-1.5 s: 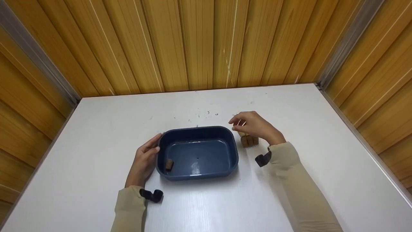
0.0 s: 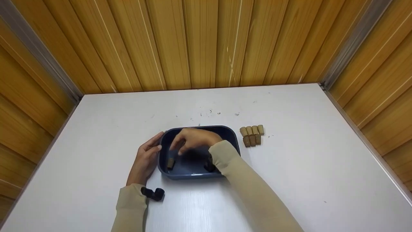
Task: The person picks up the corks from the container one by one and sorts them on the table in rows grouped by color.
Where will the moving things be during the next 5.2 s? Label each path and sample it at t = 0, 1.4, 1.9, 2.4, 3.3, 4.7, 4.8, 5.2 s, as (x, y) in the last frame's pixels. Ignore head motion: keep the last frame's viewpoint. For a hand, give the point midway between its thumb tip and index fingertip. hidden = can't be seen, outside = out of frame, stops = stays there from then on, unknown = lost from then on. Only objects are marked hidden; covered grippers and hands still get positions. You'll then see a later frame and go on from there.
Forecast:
dark brown cork: (171, 164) (173, 163) (180, 155) (191, 145) (218, 129) (260, 134) (262, 135) (265, 138)
right hand: (179, 155) (178, 163) (185, 156) (194, 146) (223, 129) (263, 131) (264, 131) (268, 135)

